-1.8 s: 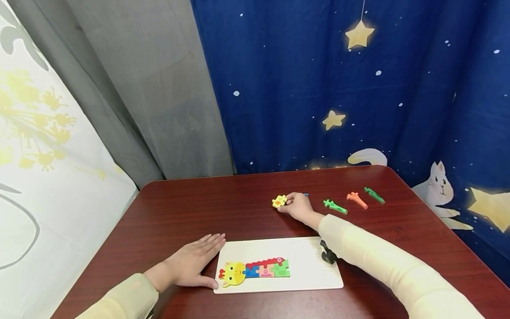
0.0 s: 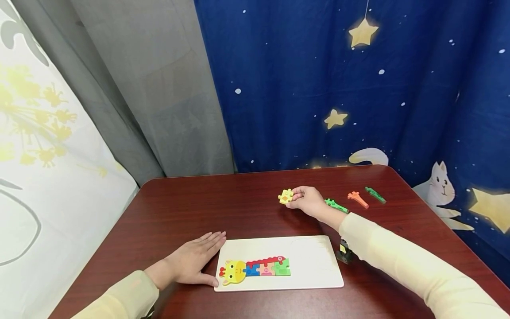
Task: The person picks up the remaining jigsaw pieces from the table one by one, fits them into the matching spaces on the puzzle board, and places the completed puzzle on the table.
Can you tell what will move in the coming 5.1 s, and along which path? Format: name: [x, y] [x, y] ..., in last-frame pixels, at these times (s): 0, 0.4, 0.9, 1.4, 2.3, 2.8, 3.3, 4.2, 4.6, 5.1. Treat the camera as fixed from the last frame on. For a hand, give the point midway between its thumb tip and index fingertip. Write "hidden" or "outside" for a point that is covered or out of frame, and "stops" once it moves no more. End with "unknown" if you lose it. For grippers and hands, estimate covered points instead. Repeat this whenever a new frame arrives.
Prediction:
yellow jigsaw piece: [286, 197] [287, 197] [289, 200] [291, 207] [293, 223] [294, 231] [295, 238] [294, 251] [294, 255] [295, 259]
right hand: [285, 199] [286, 199] [289, 203] [290, 209] [293, 226] [294, 234] [294, 241] [295, 255] [294, 260] [295, 264]

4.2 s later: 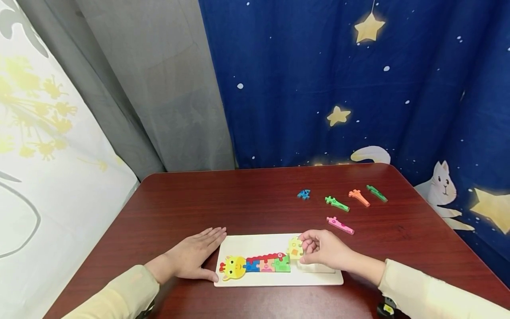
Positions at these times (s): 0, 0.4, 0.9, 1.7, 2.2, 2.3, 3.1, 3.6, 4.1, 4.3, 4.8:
yellow jigsaw piece: [296, 249] [295, 253] [296, 257] [296, 261] stops
right hand: [296, 253] [295, 258] [296, 262] [296, 265] [297, 267] [297, 267] [297, 267] [297, 267] [297, 267] [297, 266] [297, 260]

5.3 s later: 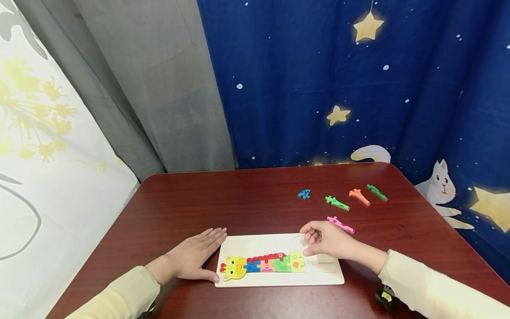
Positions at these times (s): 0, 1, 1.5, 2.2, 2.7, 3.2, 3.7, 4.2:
right hand: [298, 245] [303, 204] [301, 193] [303, 187] [302, 190] [304, 191] [303, 194] [302, 196]

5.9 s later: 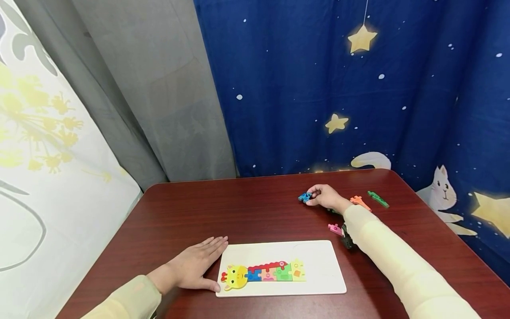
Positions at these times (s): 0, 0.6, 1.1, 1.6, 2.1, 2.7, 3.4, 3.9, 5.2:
blue jigsaw piece: [305, 198] [304, 194] [304, 195] [307, 198] [307, 204] [306, 211] [301, 223] [300, 230] [296, 243]
right hand: [304, 199] [302, 197] [303, 198] [306, 200] [306, 204] [305, 211] [300, 222] [298, 229] [294, 243]

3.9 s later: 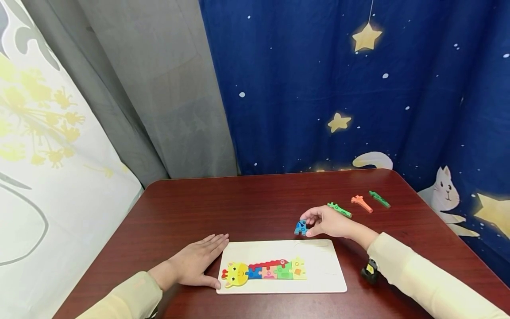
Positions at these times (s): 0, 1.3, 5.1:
blue jigsaw piece: [301, 229] [297, 242] [297, 250]
right hand: [299, 228] [295, 242] [294, 252]

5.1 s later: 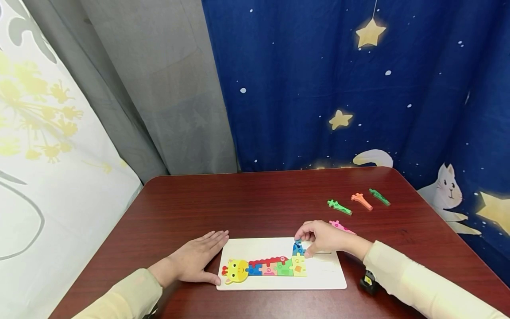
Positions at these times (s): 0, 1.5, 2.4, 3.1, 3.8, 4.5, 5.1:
right hand: [295, 250] [295, 245] [298, 226] [307, 215] [321, 210] [341, 214] [348, 218]

